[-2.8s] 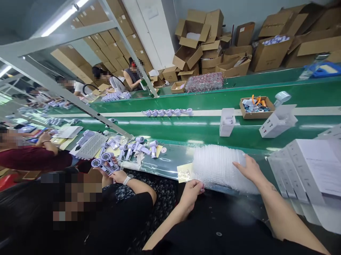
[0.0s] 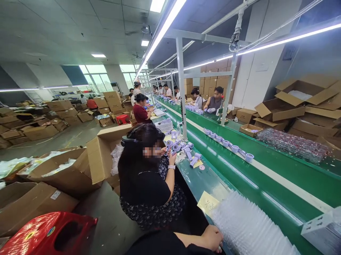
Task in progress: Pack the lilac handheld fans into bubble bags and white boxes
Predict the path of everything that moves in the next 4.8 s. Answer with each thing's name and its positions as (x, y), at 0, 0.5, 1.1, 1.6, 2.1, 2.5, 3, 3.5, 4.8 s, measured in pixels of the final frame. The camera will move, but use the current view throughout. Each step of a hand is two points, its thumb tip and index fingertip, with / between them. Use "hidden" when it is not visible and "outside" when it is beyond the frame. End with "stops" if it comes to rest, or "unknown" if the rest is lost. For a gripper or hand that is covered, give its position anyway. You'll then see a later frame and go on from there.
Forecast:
left hand: (229, 234)/(222, 242) (232, 240)/(223, 247) (246, 242)/(246, 248) outside outside outside outside outside outside

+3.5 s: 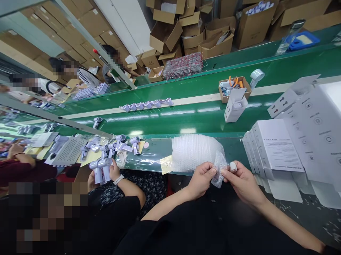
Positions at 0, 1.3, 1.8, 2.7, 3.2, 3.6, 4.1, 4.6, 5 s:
lilac handheld fan: hidden hidden hidden hidden hidden (164, 152) (161, 151) (234, 189) (252, 203)
clear bubble bag: (218, 171) (225, 158) (226, 151) (222, 147) (219, 146) (220, 150) (220, 152) (220, 152) (221, 148)
left hand: (217, 169)/(216, 173) (218, 156)/(218, 159) (220, 160)/(222, 159) (229, 166)/(227, 162) (222, 163)/(220, 162) (201, 168)/(200, 168) (168, 154)/(166, 155) (230, 184)/(225, 188) (227, 166)/(228, 168)
right hand: (224, 171)/(231, 172) (229, 165)/(232, 165) (227, 171)/(222, 169) (231, 164)/(230, 161) (225, 163)/(224, 160) (224, 166)/(222, 164) (225, 176)/(226, 168) (238, 179)/(230, 178) (248, 193)/(247, 191)

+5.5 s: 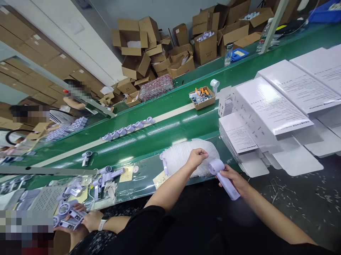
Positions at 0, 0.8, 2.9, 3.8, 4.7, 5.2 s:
lilac handheld fan: (224, 178) (218, 173) (222, 205) (173, 181) (165, 115) (172, 117)
clear bubble bag: (208, 156) (210, 156) (222, 190) (175, 167) (168, 118) (176, 121)
white product box: (237, 134) (237, 134) (237, 134) (231, 137) (176, 129) (179, 124)
left hand: (209, 157)/(209, 157) (204, 161)/(205, 159) (218, 180)/(214, 176) (170, 169)/(171, 156) (163, 116)/(159, 113) (175, 119)/(173, 117)
right hand: (220, 171)/(219, 167) (216, 166)/(219, 160) (220, 209)/(224, 168) (231, 162)/(231, 156) (179, 129)/(178, 122) (178, 129)/(177, 120)

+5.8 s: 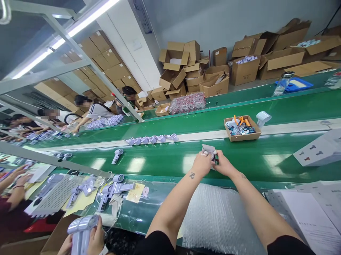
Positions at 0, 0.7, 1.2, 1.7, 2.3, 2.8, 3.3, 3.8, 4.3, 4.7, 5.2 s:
lilac handheld fan: hidden (180, 197) (227, 254) outside outside outside outside outside outside outside (199, 217)
clear bubble bag: hidden hidden hidden (252, 218) (261, 225) (264, 238) (268, 235) (274, 237) outside outside (196, 208)
white product box: (210, 157) (229, 152) (259, 155) stops
white product box: (312, 220) (312, 220) (312, 220) (312, 220) (312, 220) (312, 220) (312, 220) (312, 220) (312, 220) (312, 220) (265, 198)
left hand: (215, 161)/(212, 154) (182, 207)/(181, 206) (216, 247)/(220, 248) (261, 254)/(261, 253) (264, 253)/outside outside outside outside outside outside (183, 199)/(184, 193)
right hand: (213, 163)/(213, 152) (231, 158)/(234, 148) (236, 250)/(228, 239) outside outside outside outside outside outside outside outside/(286, 253)

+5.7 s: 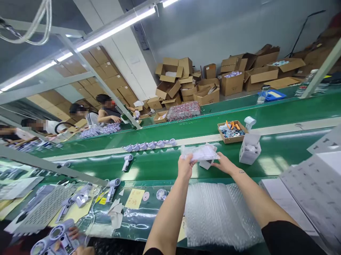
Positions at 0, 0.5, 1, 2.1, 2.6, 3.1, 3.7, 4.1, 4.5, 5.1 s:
lilac handheld fan: (163, 195) (163, 195) (163, 201) outside outside outside outside outside outside outside
clear bubble bag: hidden hidden hidden (254, 210) (262, 213) (264, 213) (265, 210) (267, 218) outside outside
white product box: (206, 162) (207, 154) (205, 153) (232, 162) stops
left hand: (191, 155)/(188, 154) (209, 157)/(208, 151) (170, 193)/(169, 194) (267, 249)/(268, 242) (266, 227)/(267, 230) (265, 223)/(266, 225) (250, 224)/(252, 224) (265, 247)/(268, 245) outside outside
right hand: (212, 165)/(211, 158) (208, 160)/(207, 154) (211, 159)/(211, 149) outside outside (288, 254)/(278, 239) (287, 254)/(289, 245) outside outside outside

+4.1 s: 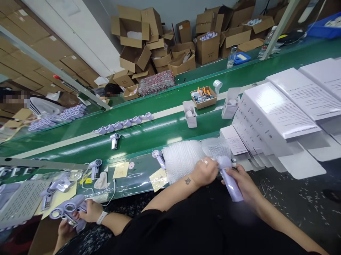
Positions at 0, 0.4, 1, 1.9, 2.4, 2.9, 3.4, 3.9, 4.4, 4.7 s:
lilac handheld fan: (229, 178) (227, 179) (225, 189) (156, 125) (167, 114) hidden hidden hidden hidden hidden
lilac handheld fan: (159, 158) (159, 158) (159, 158) (159, 158) (157, 158) (156, 158) (154, 158) (236, 181) (235, 178) (228, 172)
clear bubble bag: (217, 150) (225, 175) (223, 180) (159, 125) (168, 114) hidden hidden hidden hidden hidden
clear bubble bag: hidden hidden hidden hidden hidden hidden hidden (204, 155) (212, 151) (215, 151)
white product box: (233, 141) (233, 141) (233, 141) (186, 117) (176, 124) (177, 120) (179, 118) stops
left hand: (214, 166)/(216, 165) (221, 171)/(224, 168) (216, 178)/(218, 169) (148, 128)/(147, 128) (170, 117)/(167, 115) (156, 142)/(156, 141) (157, 159)/(159, 165) (214, 173)/(213, 172) (215, 162)/(216, 162) (213, 155)/(213, 156)
right hand: (226, 169)/(230, 165) (231, 175)/(235, 178) (232, 167)/(235, 169) (181, 129)/(181, 122) (173, 127)/(173, 121) (176, 124)/(176, 114) (178, 155)/(180, 154) (234, 175)/(232, 174) (234, 171)/(231, 168) (225, 164)/(223, 162)

